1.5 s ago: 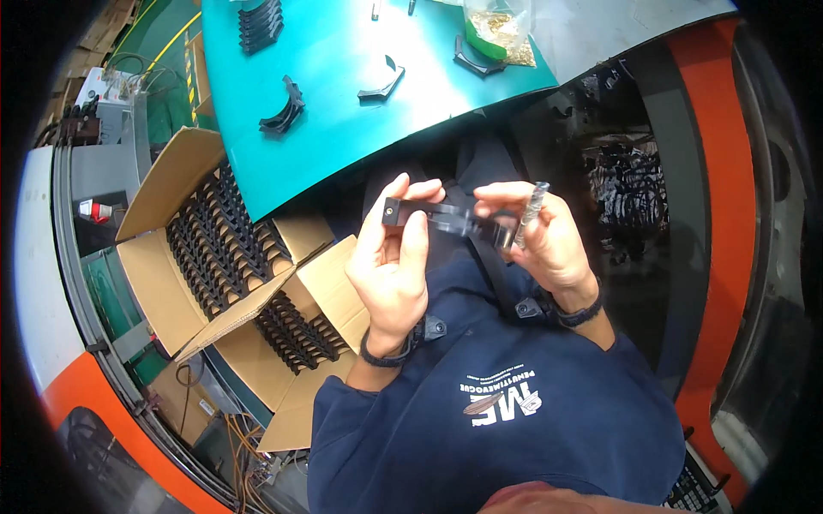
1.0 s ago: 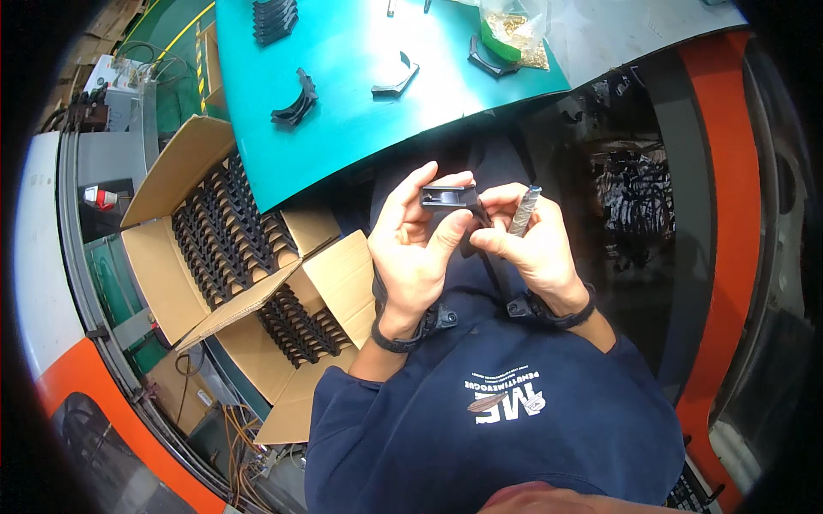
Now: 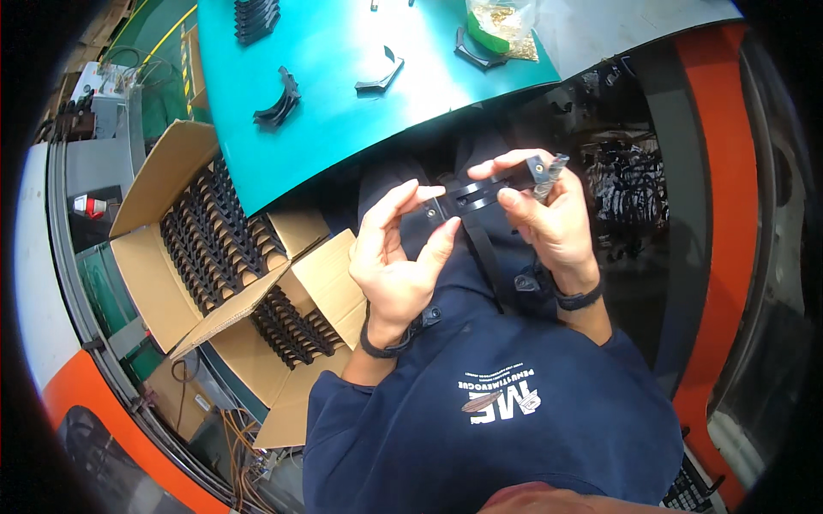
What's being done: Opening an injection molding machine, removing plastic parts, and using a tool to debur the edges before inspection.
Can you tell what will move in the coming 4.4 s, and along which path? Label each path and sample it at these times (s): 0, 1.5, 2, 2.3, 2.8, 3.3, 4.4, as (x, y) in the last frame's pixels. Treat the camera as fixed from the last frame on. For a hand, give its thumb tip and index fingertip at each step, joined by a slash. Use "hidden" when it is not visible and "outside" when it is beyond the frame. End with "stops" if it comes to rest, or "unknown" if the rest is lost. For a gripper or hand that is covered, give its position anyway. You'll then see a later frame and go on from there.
deburring knife with wrapped handle: (549, 176) (473, 200) (470, 199) (469, 196) (513, 190) (514, 187) (531, 167)
curved black plastic clamp: (478, 194) (418, 198) (415, 193) (414, 192) (368, 109) outside outside
curved black plastic clamp: (387, 77) (387, 77) (387, 77) (387, 77) (387, 77) (387, 77) (420, 107)
left hand: (455, 225)/(417, 184) (425, 204)/(441, 205) (424, 199)/(446, 200) (424, 199)/(445, 199) (363, 110)/(386, 112) outside (412, 130)/(410, 118)
right hand: (501, 197)/(500, 169) (466, 214)/(482, 171) (463, 214)/(479, 174) (461, 214)/(480, 176) (509, 198)/(520, 182) (508, 190)/(516, 177) (505, 164)/(510, 142)

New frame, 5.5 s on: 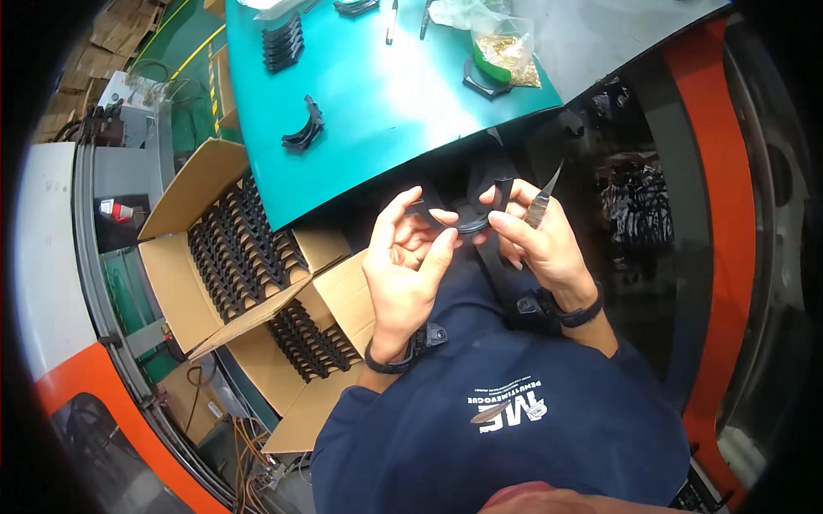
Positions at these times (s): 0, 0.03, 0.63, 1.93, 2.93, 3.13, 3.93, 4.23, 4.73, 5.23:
deburring knife with wrapped handle: (540, 204) (540, 206) (516, 224) (530, 206) (501, 207) (495, 207) (519, 205) (525, 193) (549, 185) (549, 162)
curved black plastic clamp: (468, 224) (468, 224) (468, 236) (433, 231) (416, 228) (416, 229) (437, 227) (435, 227) (461, 214) (442, 123)
left hand: (447, 232)/(417, 188) (446, 231)/(417, 188) (443, 218)/(426, 185) (456, 227)/(452, 219) (449, 220)/(435, 219) (444, 213)/(437, 223) (375, 194)/(400, 199) (385, 196)/(410, 199) (454, 230)/(422, 176) (429, 145)/(424, 132)
right hand: (491, 217)/(485, 200) (492, 218)/(485, 199) (474, 240)/(461, 240) (513, 218)/(537, 192) unknown

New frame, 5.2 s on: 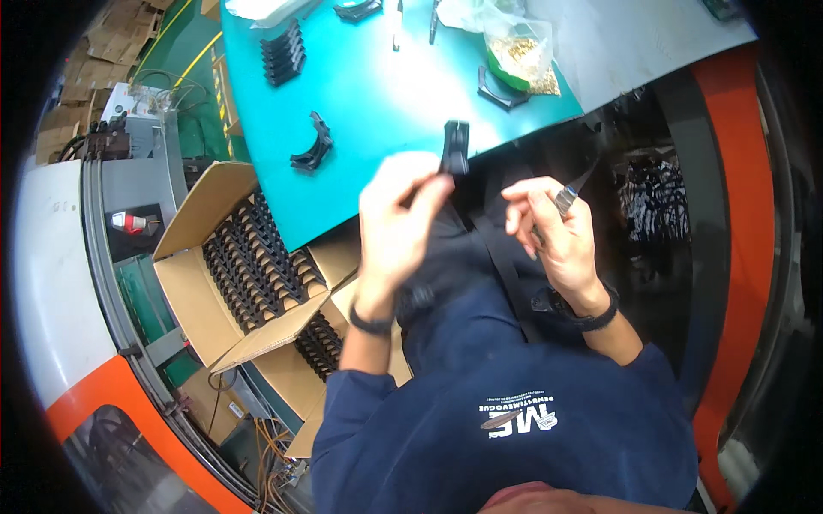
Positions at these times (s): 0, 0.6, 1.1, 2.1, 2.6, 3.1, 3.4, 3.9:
deburring knife with wrapped handle: (567, 197) (572, 188) (532, 186) (562, 247) (559, 264) (565, 259) (534, 266) (536, 259)
curved black plastic clamp: (451, 152) (370, 17) (353, 26) stops
curved black plastic clamp: (319, 154) (319, 154) (313, 151) (462, 303) (450, 310) (461, 298) (446, 286) (447, 274)
left hand: (438, 175)/(432, 161) (360, 19)/(348, 8) (328, 162)/(315, 153) (463, 301)/(406, 233) (455, 309)/(397, 245) (454, 295)/(408, 241) (431, 269)/(414, 236) (449, 279)/(425, 226)
right hand: (529, 194)/(506, 196) (544, 183)/(533, 190) (511, 185)/(495, 197) (505, 262)/(492, 227) (494, 299)/(491, 226) (496, 286)/(492, 241) (493, 293)/(470, 256) (470, 292)/(468, 255)

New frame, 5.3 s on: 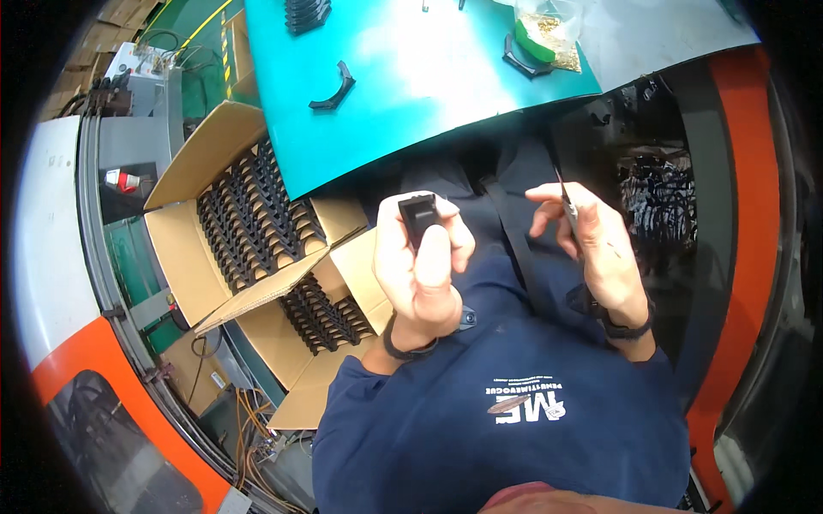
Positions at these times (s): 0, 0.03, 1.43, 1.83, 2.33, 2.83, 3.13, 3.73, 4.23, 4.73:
deburring knife with wrapped handle: (568, 207) (574, 207) (540, 201) (572, 190) (571, 191) (548, 170) (541, 149) (546, 156) (576, 163) (589, 167)
curved black plastic clamp: (420, 218) (425, 220) (433, 218) (376, 151) (327, 41) (307, 31) stops
curved black plastic clamp: (338, 95) (338, 95) (338, 95) (338, 95) (338, 95) (338, 81) (458, 109) (479, 213) (500, 191) (507, 166)
left hand: (432, 229)/(433, 206) (436, 231)/(436, 207) (449, 205)/(447, 229) (393, 139)/(404, 154) (329, 52)/(324, 44) (348, 89)/(330, 83) (444, 136)/(444, 121) (485, 226)/(418, 180) (484, 211)/(421, 154) (466, 194)/(421, 150)
right hand: (566, 202)/(536, 201) (562, 208)/(540, 198) (518, 214)/(552, 174) (564, 195)/(578, 180) (566, 192)/(572, 185) (540, 177)/(551, 160) (517, 149)/(514, 131) (505, 170)/(486, 157) (519, 198)/(505, 128) (524, 187)/(517, 146)

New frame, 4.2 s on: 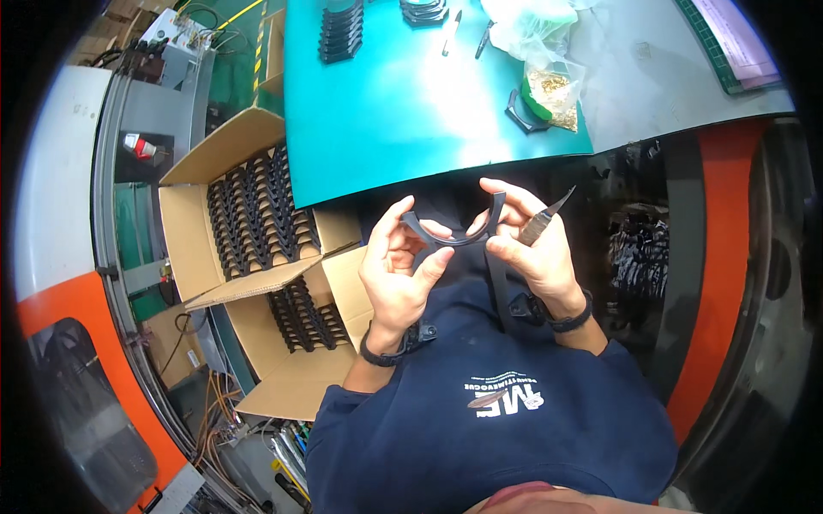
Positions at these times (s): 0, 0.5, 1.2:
curved black plastic clamp: (457, 242) (466, 223) (454, 237)
left hand: (452, 252)/(409, 197) (440, 235)/(409, 194) (458, 240)/(441, 192)
right hand: (483, 246)/(485, 184) (491, 237)/(490, 201) (478, 253)/(475, 218)

